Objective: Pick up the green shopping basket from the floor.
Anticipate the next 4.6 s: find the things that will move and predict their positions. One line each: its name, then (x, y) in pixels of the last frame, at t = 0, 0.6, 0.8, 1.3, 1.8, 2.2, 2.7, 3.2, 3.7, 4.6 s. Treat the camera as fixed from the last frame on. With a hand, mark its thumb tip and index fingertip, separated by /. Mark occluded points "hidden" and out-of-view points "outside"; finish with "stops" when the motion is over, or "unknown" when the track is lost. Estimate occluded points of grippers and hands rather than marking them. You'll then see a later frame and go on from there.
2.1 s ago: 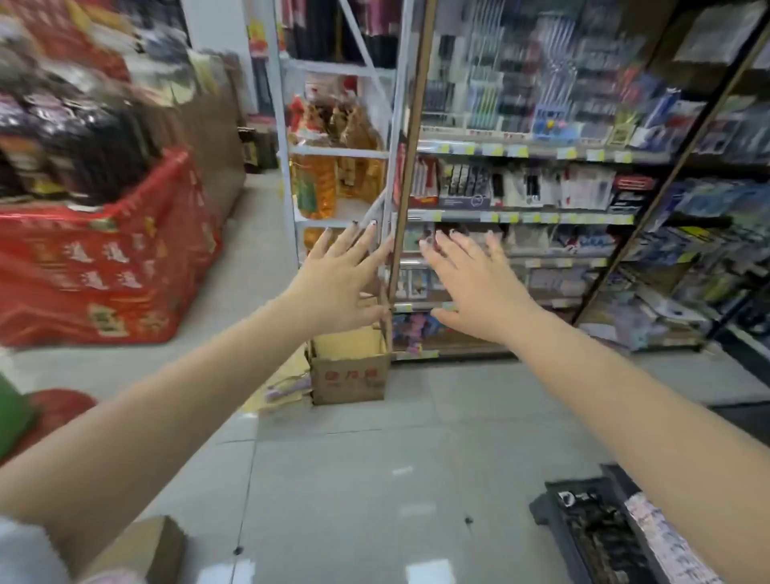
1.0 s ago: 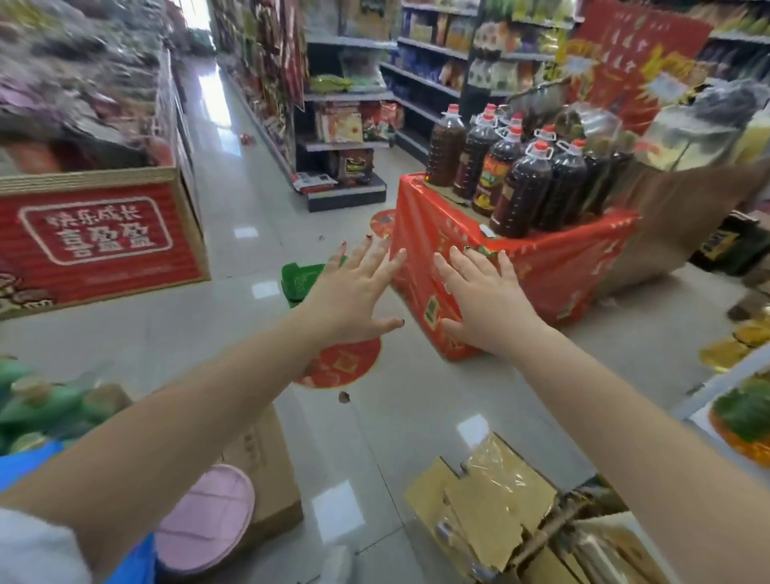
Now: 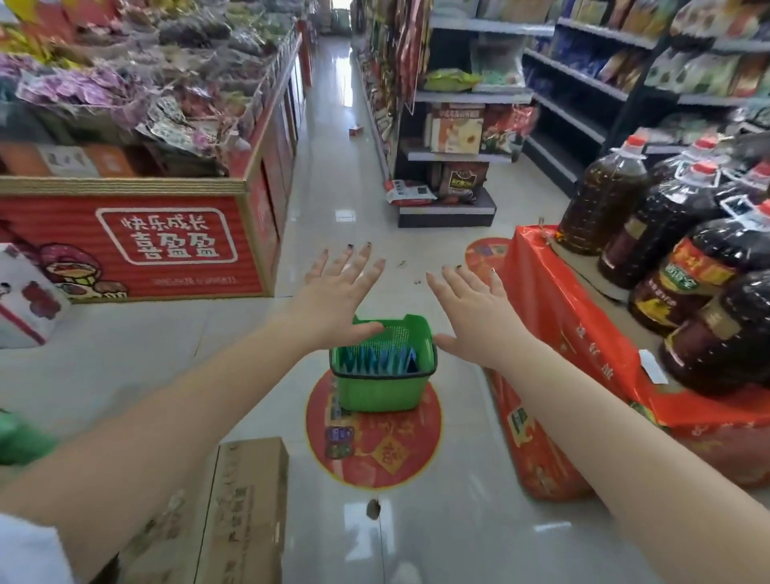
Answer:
green shopping basket: (383, 364) (383, 364) (383, 364) (383, 364) (383, 364) (383, 364) (380, 351) (381, 343) (387, 324) (378, 263)
left hand: (387, 319)/(384, 247) (377, 257)/(372, 218) (371, 247)/(368, 215) (371, 291)/(372, 266) (380, 343)/(379, 321) (370, 375)/(370, 361) (365, 365)/(362, 364) (365, 324)/(363, 324) (371, 296)/(368, 294) (337, 175)/(334, 172)
right hand: (429, 331)/(429, 262) (415, 267)/(409, 229) (404, 263)/(401, 232) (408, 306)/(404, 284) (411, 349)/(407, 332) (409, 376)/(406, 365) (410, 366)/(413, 361) (408, 325)/(411, 324) (416, 293)/(422, 286) (405, 169)/(410, 156)

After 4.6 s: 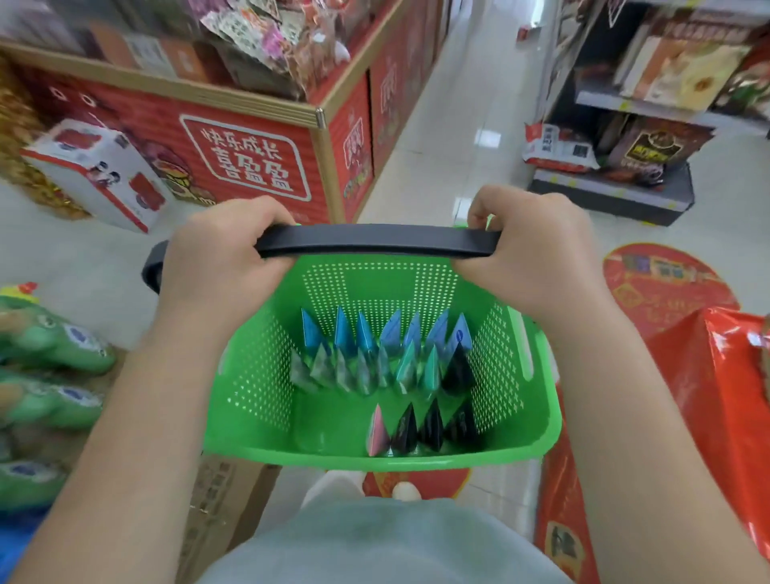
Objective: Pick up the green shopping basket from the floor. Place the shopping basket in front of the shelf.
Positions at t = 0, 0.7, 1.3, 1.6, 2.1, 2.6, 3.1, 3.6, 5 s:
green shopping basket: (383, 359) (193, 453) outside hidden hidden hidden hidden hidden hidden
right hand: (454, 250)/(472, 230) outside unknown

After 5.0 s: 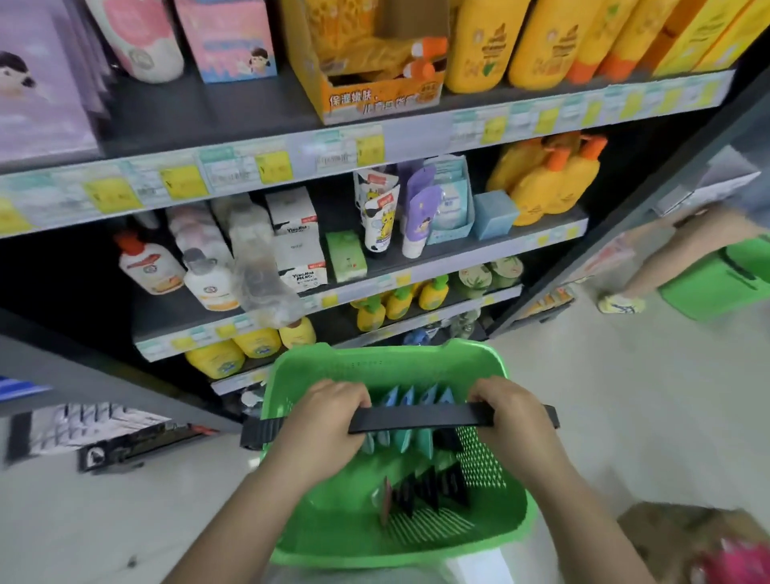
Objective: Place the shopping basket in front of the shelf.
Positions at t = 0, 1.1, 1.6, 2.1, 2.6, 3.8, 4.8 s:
green shopping basket: (395, 455) (416, 393) (413, 386) (412, 383) (408, 390) (402, 398) (375, 409)
left hand: (368, 419)/(371, 409) (384, 386)/(392, 377) (385, 386)/(392, 376) (423, 442)/(408, 437) (433, 465)/(401, 468) (311, 427)/(309, 428) (290, 444)/(265, 434)
right hand: (494, 432)/(477, 415) (472, 355)/(469, 350) (472, 355)/(470, 349) (465, 416)/(477, 408) (466, 456)/(450, 426) (502, 365)/(496, 362) (480, 376)/(479, 366)

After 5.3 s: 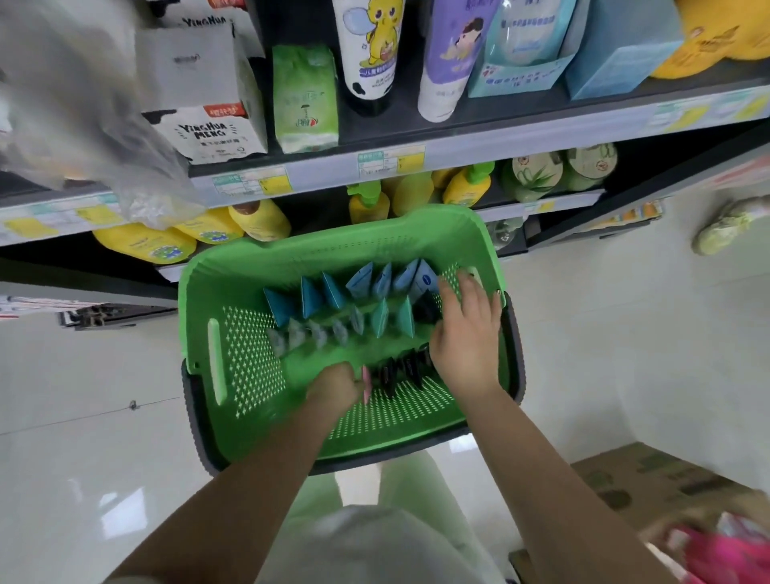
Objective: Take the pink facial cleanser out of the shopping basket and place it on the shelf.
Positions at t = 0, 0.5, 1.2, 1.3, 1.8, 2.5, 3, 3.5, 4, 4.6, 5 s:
pink facial cleanser tube: (366, 384) (383, 377) hidden hidden hidden hidden hidden hidden hidden hidden hidden
left hand: (363, 383)/(354, 387) (366, 376)/(372, 394) (389, 300)/(375, 350) (414, 262)/(409, 330) unknown
right hand: (447, 331)/(444, 285) (447, 333)/(450, 290) (411, 356)/(430, 268) (408, 324)/(444, 239) unknown

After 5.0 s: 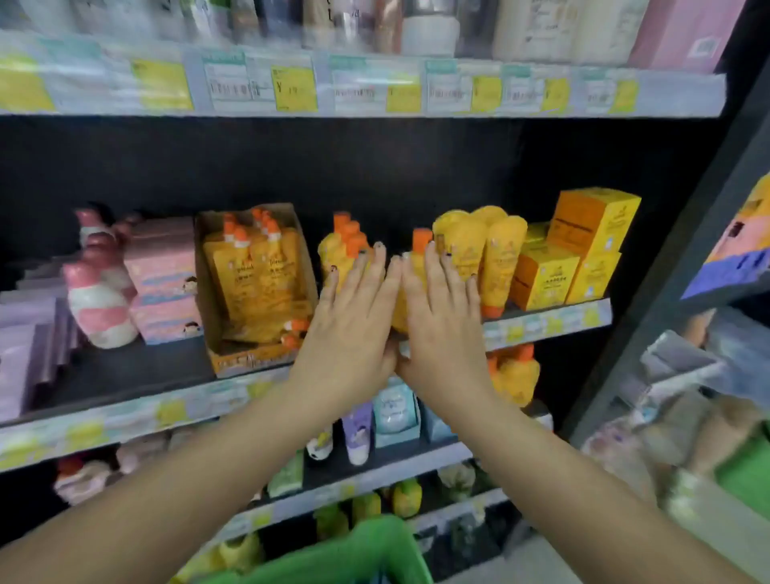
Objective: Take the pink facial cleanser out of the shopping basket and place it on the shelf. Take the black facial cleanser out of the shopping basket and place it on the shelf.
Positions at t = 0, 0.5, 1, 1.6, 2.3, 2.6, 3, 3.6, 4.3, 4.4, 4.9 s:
black facial cleanser tube: outside outside outside outside outside outside (353, 447) (276, 14) outside outside outside
left hand: (390, 340)/(394, 252) outside/(354, 502) outside outside outside outside (323, 457)/(307, 464) (273, 104)/(245, 61) outside outside outside
right hand: (393, 341)/(407, 258) outside/(400, 510) outside outside outside outside/(350, 563) (319, 511)/(328, 478) (267, 161)/(260, 99) outside outside (281, 23)/outside

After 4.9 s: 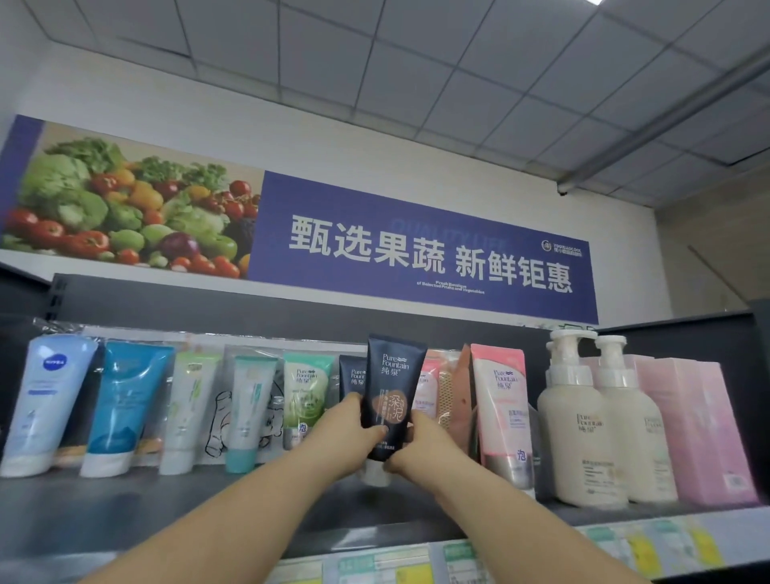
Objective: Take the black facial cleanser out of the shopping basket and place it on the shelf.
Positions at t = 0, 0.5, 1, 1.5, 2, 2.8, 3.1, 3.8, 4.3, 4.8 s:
black facial cleanser tube: (391, 407) (381, 416) (378, 417) (374, 416) (374, 414) (372, 449) hidden hidden hidden hidden
left hand: (384, 423)/(373, 412) (375, 430)/(370, 421) (369, 434)/(362, 443) (375, 449)/(373, 455) (365, 453)/(357, 452) outside/(484, 583) outside unknown
right hand: (377, 470)/(382, 430) (381, 460)/(390, 426) (380, 472)/(394, 454) (390, 474)/(381, 479) (398, 463)/(393, 455) outside/(442, 539) outside unknown

